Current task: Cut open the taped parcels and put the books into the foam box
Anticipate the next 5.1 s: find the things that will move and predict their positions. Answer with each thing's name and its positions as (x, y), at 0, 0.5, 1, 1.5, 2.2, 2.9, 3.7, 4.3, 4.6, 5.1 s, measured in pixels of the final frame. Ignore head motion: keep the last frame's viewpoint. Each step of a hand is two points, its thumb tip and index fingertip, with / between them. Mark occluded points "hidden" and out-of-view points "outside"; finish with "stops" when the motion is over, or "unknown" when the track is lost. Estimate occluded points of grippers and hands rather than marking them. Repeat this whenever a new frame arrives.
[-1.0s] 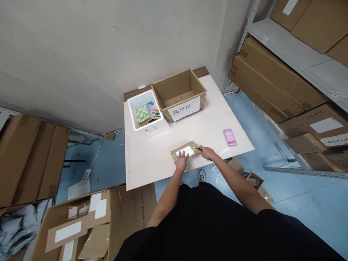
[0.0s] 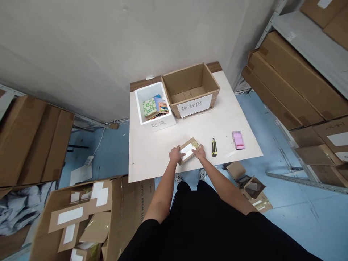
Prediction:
small cardboard parcel with white label: (188, 151) (170, 151) (170, 151) (166, 153) (168, 154) (168, 153) (159, 152) (150, 148) (145, 151) (141, 156)
blue, white and yellow book: hidden hidden hidden hidden (165, 153) (165, 153) (155, 148) (144, 148) (160, 145) (181, 146)
translucent plastic wrapping: hidden hidden hidden hidden (165, 153) (166, 153) (156, 148) (146, 149) (162, 147) (181, 148)
left hand: (184, 154)/(180, 146) (168, 156)/(160, 149) (168, 156)/(162, 148) (157, 155)/(159, 151) (161, 163)/(165, 160) (162, 167)/(164, 166) (155, 167)/(157, 167) (146, 161)/(149, 157) (139, 165)/(142, 165) (169, 158)/(172, 151)
right hand: (192, 150)/(199, 143) (171, 148)/(176, 140) (172, 148)/(176, 142) (167, 153)/(175, 141) (182, 152)/(187, 147) (170, 154)/(167, 146) (157, 155)/(154, 140) (154, 151)/(147, 138) (167, 143)/(165, 130) (190, 153)/(190, 146)

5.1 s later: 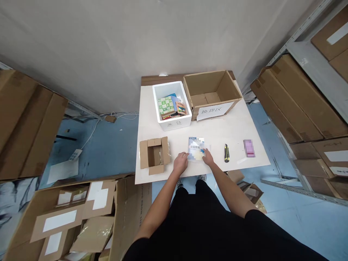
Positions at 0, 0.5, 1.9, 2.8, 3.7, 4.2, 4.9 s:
blue, white and yellow book: (196, 149) (196, 148) (197, 147) (196, 138) (193, 111) (196, 110) (198, 96)
translucent plastic wrapping: (196, 150) (202, 154) (187, 149) (199, 152) (195, 151) stops
left hand: (185, 160)/(188, 153) (199, 151)/(202, 149) (192, 150)/(191, 149) (194, 137)/(192, 135) (183, 127)/(179, 106) (184, 132)/(180, 108) (207, 120)/(205, 106)
right hand: (204, 156)/(203, 149) (212, 160)/(211, 154) (201, 163)/(199, 153) (207, 170)/(200, 161) (208, 128)/(210, 113) (218, 131)/(216, 109) (215, 124)/(216, 103)

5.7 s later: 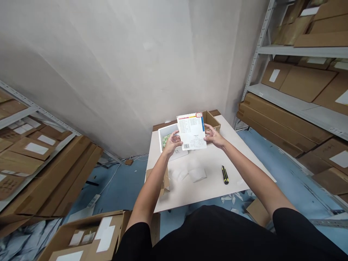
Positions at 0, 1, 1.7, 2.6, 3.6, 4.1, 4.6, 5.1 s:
small cardboard parcel with white label: (162, 181) (162, 181) (162, 181) (162, 181) (164, 182) (170, 172) (244, 165) (333, 228)
blue, white and yellow book: (192, 131) (183, 136) (172, 136) stops
translucent plastic wrapping: (194, 173) (194, 173) (194, 173) (195, 172) (161, 184) (169, 174) (244, 169) (335, 229)
left hand: (182, 142)/(178, 132) (174, 145)/(172, 135) (154, 137)/(152, 134) (198, 174)/(195, 169) (161, 200)/(160, 188) (165, 186)/(167, 183) (234, 177)/(236, 177) (309, 212)/(314, 206)
right hand: (204, 139)/(202, 124) (188, 137)/(188, 130) (175, 131)/(177, 127) (196, 173)/(196, 168) (163, 190)/(163, 188) (175, 186)/(174, 176) (245, 184)/(243, 181) (343, 248)/outside

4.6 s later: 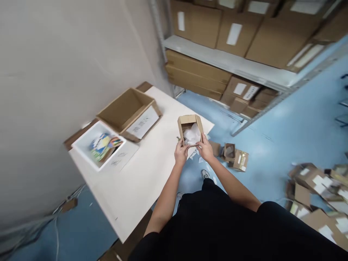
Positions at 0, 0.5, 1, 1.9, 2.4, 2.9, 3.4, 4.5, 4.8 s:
small cardboard parcel with white label: (190, 131) (244, 138) (228, 144) hidden hidden hidden hidden hidden hidden
translucent plastic wrapping: (191, 135) (243, 139) hidden hidden hidden hidden hidden hidden hidden
taped cardboard parcel with long white label: outside outside outside outside outside outside outside (118, 183) (140, 173)
left hand: (187, 147)/(189, 145) (234, 138)/(235, 132) (207, 134)/(206, 127) outside outside outside outside (119, 194)/(113, 188) (139, 181)/(136, 179)
right hand: (197, 146)/(195, 145) (249, 145)/(251, 139) (228, 126)/(227, 120) outside outside outside outside (130, 182)/(124, 177) (156, 176)/(146, 171)

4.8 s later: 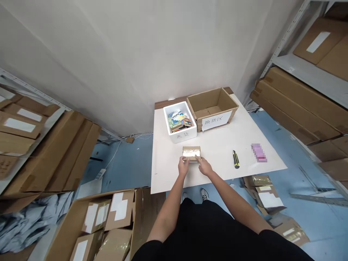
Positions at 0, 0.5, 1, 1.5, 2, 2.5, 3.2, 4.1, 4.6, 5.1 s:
black and yellow utility knife: (236, 159) (236, 159) (236, 159) (235, 158) (234, 157) (206, 148) (205, 148) (206, 148) (212, 156) (227, 163)
taped cardboard parcel with long white label: (191, 154) (194, 155) (198, 144) (198, 147) (206, 153) stops
left hand: (189, 159)/(186, 156) (190, 154)/(188, 147) (198, 156)/(197, 148) (197, 154)/(195, 140) (208, 162)/(200, 148) (208, 163)/(201, 148) stops
right hand: (201, 166)/(196, 156) (194, 152)/(194, 143) (205, 156)/(203, 148) (231, 153)/(229, 145) (233, 160)/(234, 156) (206, 149)/(204, 143) (206, 150)/(204, 144) (207, 152)/(204, 147) (210, 162)/(210, 157) (224, 164)/(222, 158)

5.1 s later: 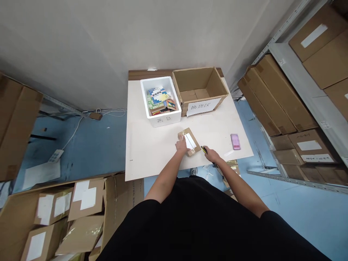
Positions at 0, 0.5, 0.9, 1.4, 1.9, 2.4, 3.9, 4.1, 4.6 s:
black and yellow utility knife: (207, 153) (199, 141) (193, 137) (195, 141) (197, 146) (198, 150) (198, 144) (197, 134) (198, 145)
taped cardboard parcel with long white label: (189, 141) (184, 144) (179, 145) (179, 144) (179, 144) (179, 144) (184, 143) (180, 143) (180, 144)
left hand: (191, 151)/(185, 136) (189, 152)/(177, 142) (183, 154)/(183, 143) (183, 151)/(182, 142) (184, 150)/(182, 142) (184, 150)/(183, 142) (182, 153)/(188, 141) (185, 153)/(183, 142) (187, 149)/(181, 141)
right hand: (204, 154)/(202, 147) (194, 144)/(200, 137) (190, 141)/(194, 132) unknown

